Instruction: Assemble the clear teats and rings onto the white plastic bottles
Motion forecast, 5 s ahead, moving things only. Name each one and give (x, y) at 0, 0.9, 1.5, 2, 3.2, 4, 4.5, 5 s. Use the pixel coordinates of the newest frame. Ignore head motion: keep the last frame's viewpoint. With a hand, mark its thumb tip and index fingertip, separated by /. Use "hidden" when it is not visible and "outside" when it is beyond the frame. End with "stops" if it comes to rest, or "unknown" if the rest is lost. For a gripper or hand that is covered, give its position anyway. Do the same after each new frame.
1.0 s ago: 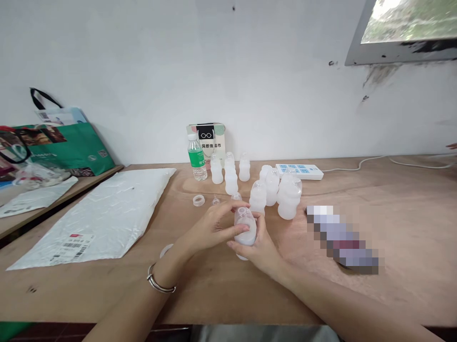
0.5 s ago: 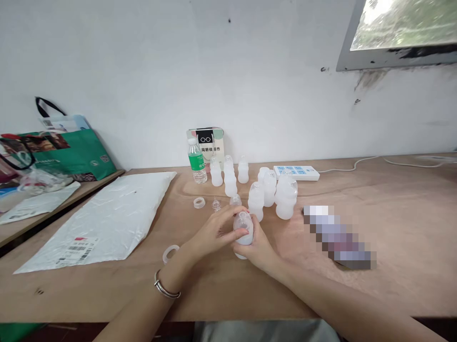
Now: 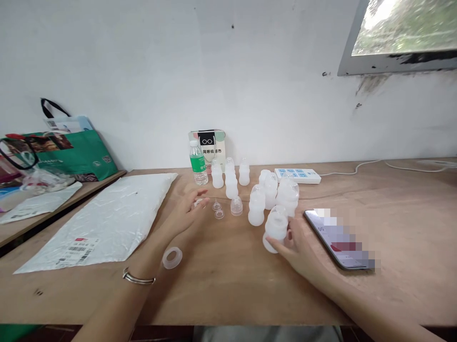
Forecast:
white baby bottle with ring and teat: (275, 233) (275, 219) stops
clear dome cap: (278, 217) (277, 205) stops
small translucent screw ring: (199, 203) (209, 198) (243, 224) (242, 225) (239, 222) (235, 232) (237, 236) (240, 234)
small clear teat: (219, 213) (219, 213) (219, 212) (220, 210) (237, 224) (236, 230) (238, 232) (242, 230)
left hand: (207, 200)/(209, 190) (213, 205)/(212, 188) (224, 209)/(222, 207) (223, 210)/(221, 209) (240, 231)/(240, 218) (242, 238)/(240, 224) (242, 241)/(244, 228) (247, 243)/(245, 225)
right hand: (269, 237)/(275, 225) (267, 239)/(264, 242) (245, 222)/(241, 217) (248, 225)/(251, 226) (246, 220)/(242, 219) (240, 226)/(243, 230) (238, 230)/(242, 231) (241, 229)/(245, 229)

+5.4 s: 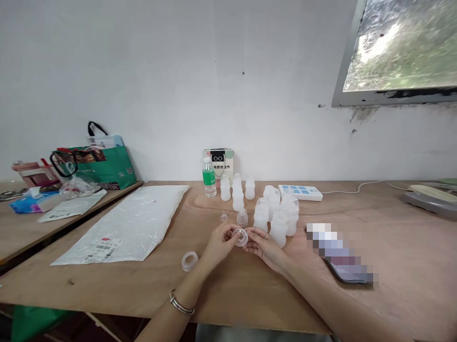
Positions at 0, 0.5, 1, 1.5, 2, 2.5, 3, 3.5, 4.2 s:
small translucent screw ring: (241, 237) (247, 236) (249, 236) (248, 240) (248, 241) (246, 245) (248, 243) (260, 223) (260, 229)
small clear teat: (241, 236) (247, 234) (248, 235) (246, 238) (247, 240) (245, 240) (247, 236) (262, 218) (263, 227)
small white bottle: (238, 200) (238, 200) (238, 200) (238, 200) (238, 200) (238, 200) (239, 200) (229, 236) (248, 236)
left hand: (242, 233)/(244, 233) (245, 232)/(247, 231) (247, 233)/(250, 234) (242, 237)/(245, 242) (238, 239)/(243, 245) (236, 223)/(239, 219) (245, 192)/(237, 187) (239, 235)/(242, 222) (258, 252)/(248, 225)
right hand: (247, 230)/(244, 234) (244, 234)/(247, 232) (247, 235)/(247, 232) (245, 237)/(244, 237) (244, 241)/(245, 238) (248, 240)/(246, 240) (251, 236)/(253, 237) (264, 224)/(255, 219) (252, 233)/(259, 227)

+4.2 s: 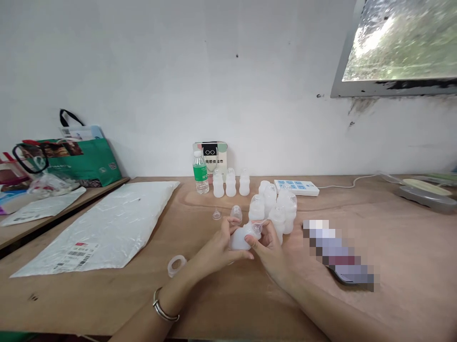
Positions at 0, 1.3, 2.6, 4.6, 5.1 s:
small translucent screw ring: (255, 231) (250, 244) (248, 241) (196, 190) (201, 189)
small clear teat: (258, 228) (256, 243) (248, 236) (194, 185) (197, 183)
small white bottle: (241, 238) (228, 252) (246, 259) (199, 202) (203, 202)
left hand: (252, 257)/(242, 225) (241, 259)/(243, 242) (233, 204)/(235, 205) (205, 196)/(193, 179) (208, 192)/(192, 177)
right hand: (246, 236)/(253, 228) (240, 242)/(238, 234) (234, 255)/(242, 241) (232, 269)/(234, 249) (258, 171)/(259, 167)

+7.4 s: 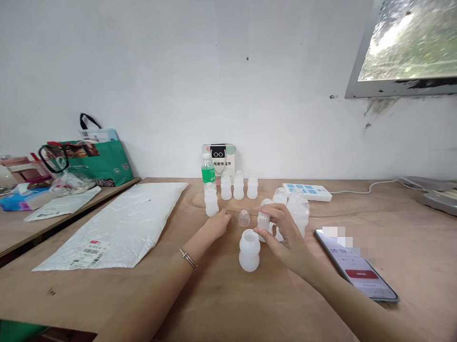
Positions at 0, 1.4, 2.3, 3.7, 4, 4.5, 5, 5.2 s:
wide translucent screw ring: (264, 223) (252, 236) (256, 223) (261, 241) (262, 235) (277, 222) (261, 227) (258, 230)
wide clear teat: (226, 217) (250, 236) (254, 223) (262, 239) (264, 233) (277, 219) (263, 222) (261, 225)
wide white bottle: (249, 252) (249, 252) (249, 252) (249, 252) (249, 252) (249, 249) (247, 257) (243, 264)
left hand: (229, 220)/(235, 222) (253, 246)/(252, 245) (247, 229)/(259, 226) (268, 255)/(257, 224) (266, 248)/(262, 224) (256, 258)/(248, 240) (259, 257)/(259, 251) (251, 253)/(259, 262)
right hand: (258, 229)/(255, 214) (263, 230)/(261, 213) (267, 223)/(264, 221) (265, 234)/(265, 242) (272, 225)/(258, 219) (289, 215)/(272, 206) (266, 230)/(267, 215) (267, 235)/(276, 214)

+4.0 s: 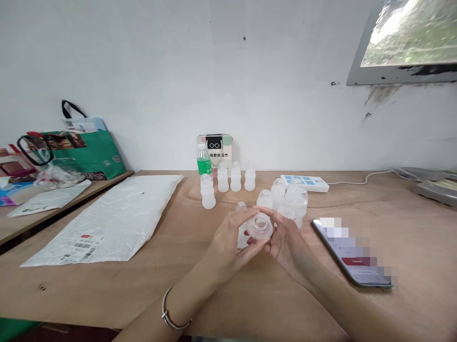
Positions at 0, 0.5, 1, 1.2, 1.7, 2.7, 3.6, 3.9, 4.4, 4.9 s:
clear dome cap: (241, 207) (241, 207) (241, 207) (241, 207) (241, 207) (241, 207) (241, 207) (241, 207) (241, 207) (234, 196)
wide translucent screw ring: (260, 226) (275, 212) (258, 218) (256, 221) (258, 218) (257, 218) (266, 233) (266, 232) (259, 221) (254, 223)
wide clear teat: (261, 224) (275, 209) (260, 213) (259, 216) (261, 211) (260, 213) (270, 229) (269, 230) (261, 212) (253, 213)
wide white bottle: (245, 241) (246, 240) (244, 248) (240, 256) (244, 245) (244, 242) (252, 259) (252, 244) (252, 246) (258, 252)
left hand: (263, 238)/(260, 214) (253, 249)/(245, 231) (257, 248)/(256, 242) (248, 245)/(256, 252) (257, 244)/(261, 225) (258, 244)/(255, 227) (267, 266)/(270, 253) (261, 254)/(258, 225) (233, 205)/(240, 201) (230, 191)/(228, 181)
right hand: (270, 215)/(255, 210) (288, 205)/(270, 196) (264, 220)/(265, 205) (265, 226)/(274, 205) (258, 231)/(268, 207) (265, 218)/(260, 205) (253, 231)/(250, 232) (250, 228)/(253, 229) (249, 230)/(253, 220) (245, 235)/(249, 226)

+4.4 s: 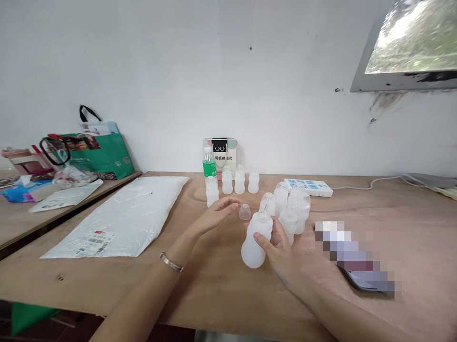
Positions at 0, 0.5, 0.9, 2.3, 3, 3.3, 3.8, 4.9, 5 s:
clear dome cap: (244, 212) (239, 197) (253, 214) (252, 215) (247, 209) (247, 209) (238, 214) (237, 223) (237, 221)
small translucent screw ring: (211, 184) (211, 184) (211, 184) (212, 183) (223, 188) (231, 187) stops
small clear teat: (211, 179) (211, 179) (211, 179) (211, 177) (222, 182) (231, 181) stops
small white bottle: (212, 197) (212, 197) (212, 197) (214, 195) (224, 201) (232, 200) stops
wide translucent screw ring: (262, 221) (258, 223) (256, 226) (250, 220) (246, 216) (246, 216) (240, 221) (240, 229) (240, 228)
wide clear teat: (264, 213) (256, 214) (254, 218) (251, 214) (246, 207) (247, 208) (237, 213) (235, 222) (235, 220)
wide white bottle: (256, 245) (261, 251) (262, 253) (248, 231) (246, 230) (246, 231) (246, 247) (258, 256) (258, 251)
left hand: (238, 206)/(244, 203) (235, 193)/(233, 183) (251, 219)/(256, 205) (222, 194)/(212, 185) (234, 200)/(227, 190) (242, 202)/(233, 189) (241, 214)/(245, 205) (235, 204)/(239, 216) (235, 203)/(239, 214)
right hand: (253, 230)/(256, 221) (249, 235)/(253, 227) (245, 239)/(252, 230) (243, 231)/(248, 214) (243, 235)/(247, 216) (243, 236)/(247, 217) (239, 245)/(240, 230) (250, 242)/(237, 250) (251, 237)/(239, 248)

